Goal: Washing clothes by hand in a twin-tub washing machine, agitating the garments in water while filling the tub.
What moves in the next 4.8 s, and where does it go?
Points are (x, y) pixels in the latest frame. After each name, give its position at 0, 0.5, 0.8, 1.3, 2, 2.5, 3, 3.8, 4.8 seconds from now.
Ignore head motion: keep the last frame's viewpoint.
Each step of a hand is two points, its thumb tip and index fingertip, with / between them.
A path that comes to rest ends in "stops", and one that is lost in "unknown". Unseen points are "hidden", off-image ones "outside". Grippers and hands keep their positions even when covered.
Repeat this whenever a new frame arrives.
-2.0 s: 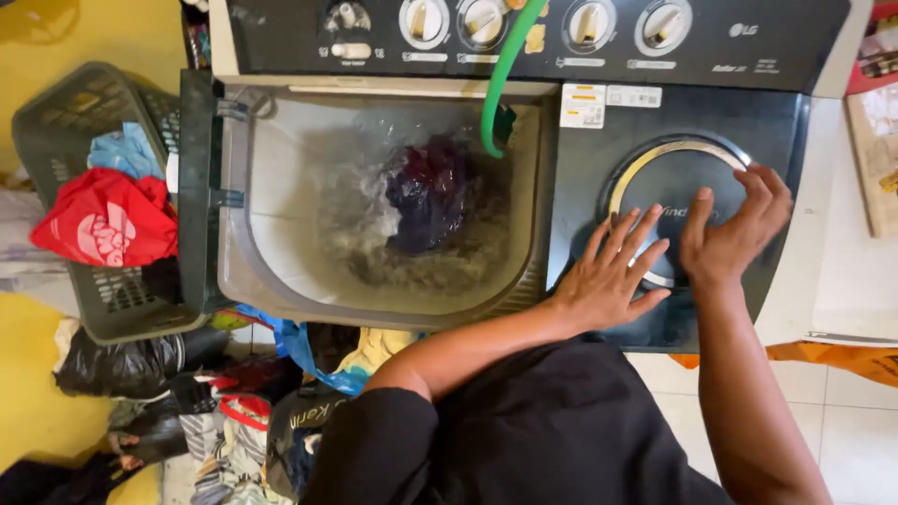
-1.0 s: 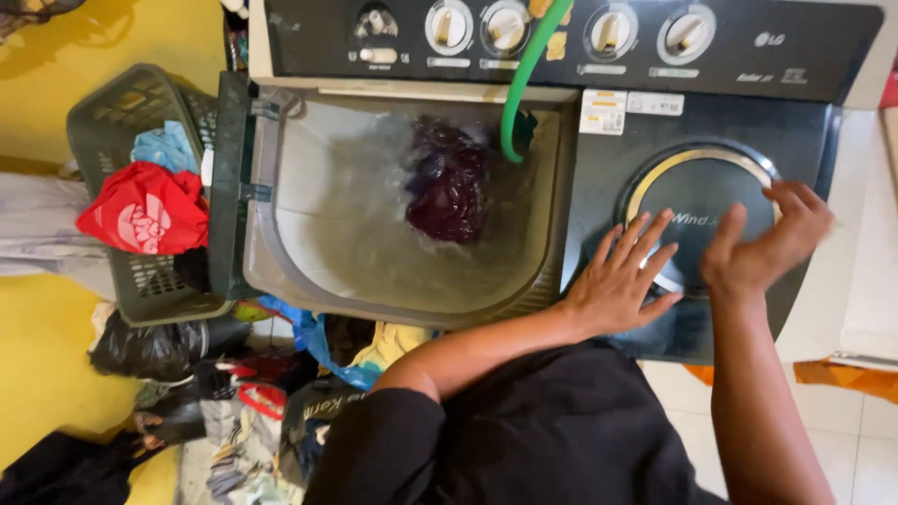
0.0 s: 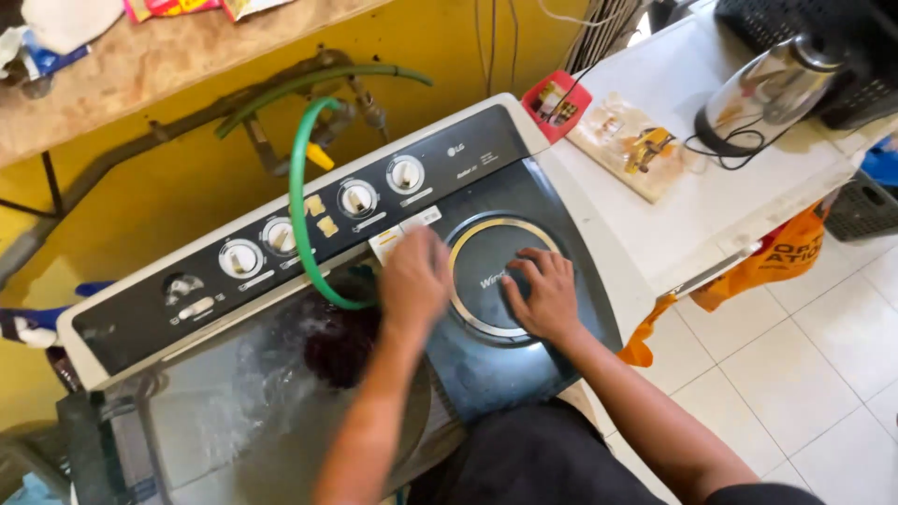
left hand: (443, 243)/(438, 238) (328, 128)/(327, 131) (342, 145)/(343, 153) (339, 158)/(326, 157) (515, 299)/(494, 265) (514, 297)/(495, 269) (510, 297)/(492, 276) (515, 294)/(496, 265) (517, 290)/(500, 260)

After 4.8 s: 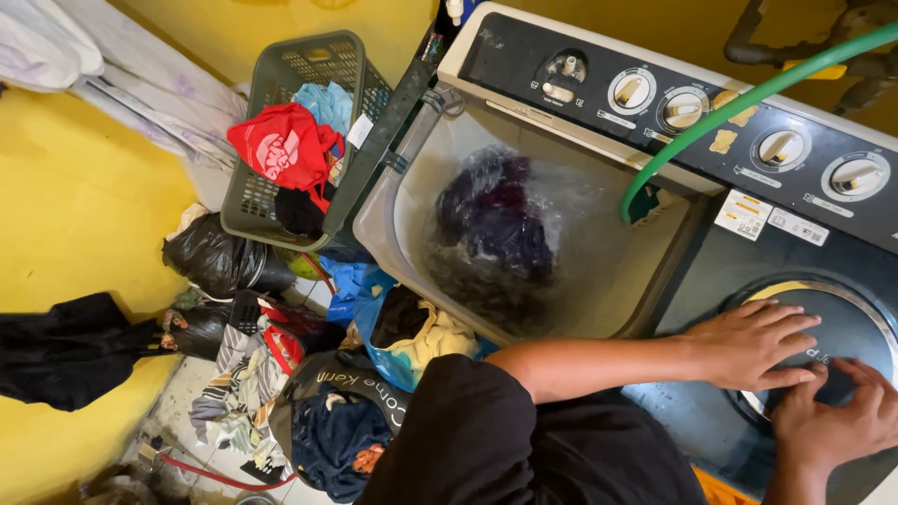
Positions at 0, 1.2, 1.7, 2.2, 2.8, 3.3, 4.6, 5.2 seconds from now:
bright green water hose: (744, 102) (744, 102) (744, 102) (744, 102) (744, 102) (750, 106) (703, 151) (687, 161)
left hand: (805, 379)/(814, 340) outside outside (467, 243)/(458, 224) (467, 258)/(460, 252) (471, 255)/(461, 266) (464, 260)/(461, 276) (461, 262)/(459, 277)

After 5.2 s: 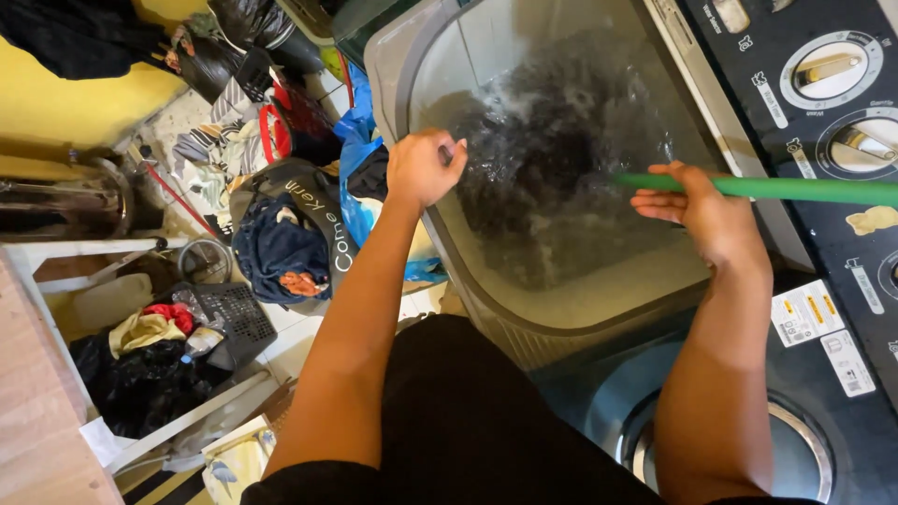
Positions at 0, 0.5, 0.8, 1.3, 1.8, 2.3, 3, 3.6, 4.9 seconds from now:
bright green water hose: (800, 189) (799, 189) (783, 187) (740, 177) (670, 162) (671, 160) (689, 161) (754, 172) (676, 164)
right hand: (678, 165)/(649, 171) (681, 168)/(653, 171) (679, 165)/(655, 170) (684, 161)/(660, 166) (681, 180)/(666, 157) (688, 163)/(666, 152) (685, 153)/(667, 156) stops

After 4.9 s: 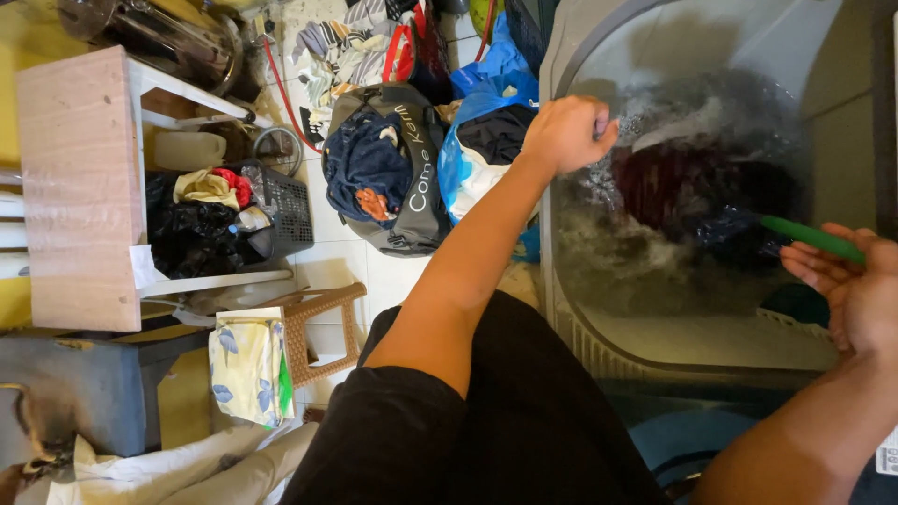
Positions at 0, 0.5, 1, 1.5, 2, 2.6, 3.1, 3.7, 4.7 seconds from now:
bright green water hose: (828, 243) (834, 242) outside outside outside outside outside outside outside
left hand: (615, 124)/(593, 140) (625, 139)/(599, 149) stops

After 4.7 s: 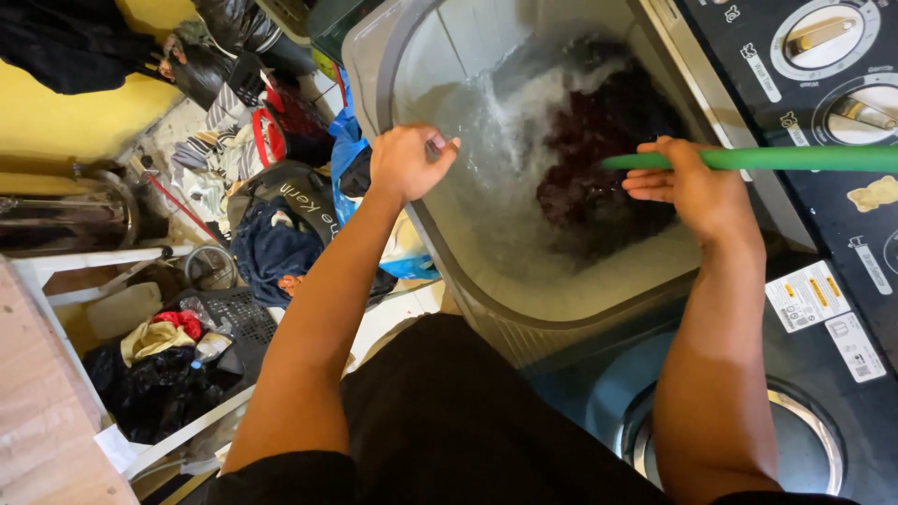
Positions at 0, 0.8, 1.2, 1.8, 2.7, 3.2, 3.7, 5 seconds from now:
bright green water hose: (793, 159) (785, 158) (784, 158) (785, 158) (778, 166) (785, 167) (781, 165) (775, 164)
right hand: (668, 141)/(638, 151) (672, 139)/(641, 150) (671, 141)/(639, 150) (668, 139)/(639, 150) (656, 142)/(626, 139) (655, 162)/(618, 175) (652, 141)/(622, 146) (658, 144)/(628, 147)

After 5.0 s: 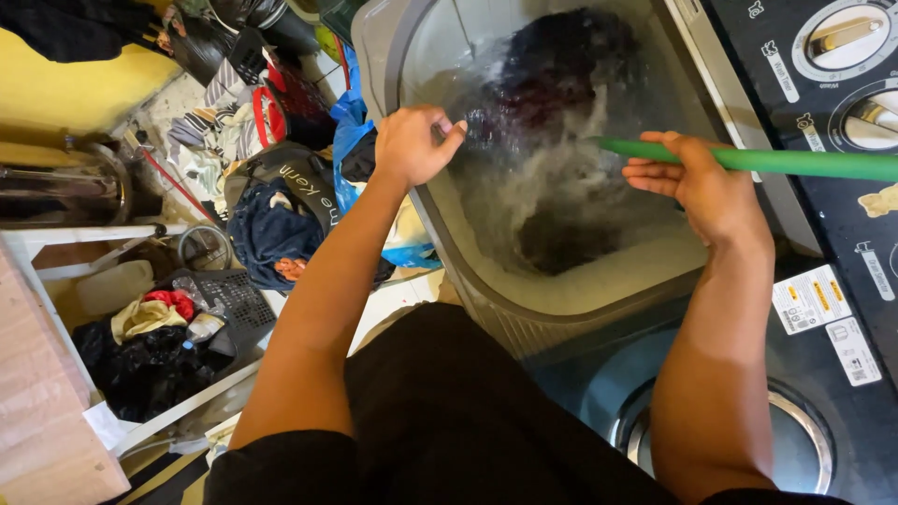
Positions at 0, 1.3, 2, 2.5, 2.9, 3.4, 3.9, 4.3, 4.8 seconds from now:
bright green water hose: (793, 163) (793, 161) (789, 160) (762, 156) (736, 156) (837, 164) outside outside outside
right hand: (675, 137)/(643, 139) (677, 135)/(643, 140) (676, 134)/(645, 142) (676, 137)/(648, 145) (677, 135)/(650, 146) (658, 156)/(640, 152) (661, 124)/(640, 137) (670, 124)/(643, 134) (671, 125)/(645, 136)

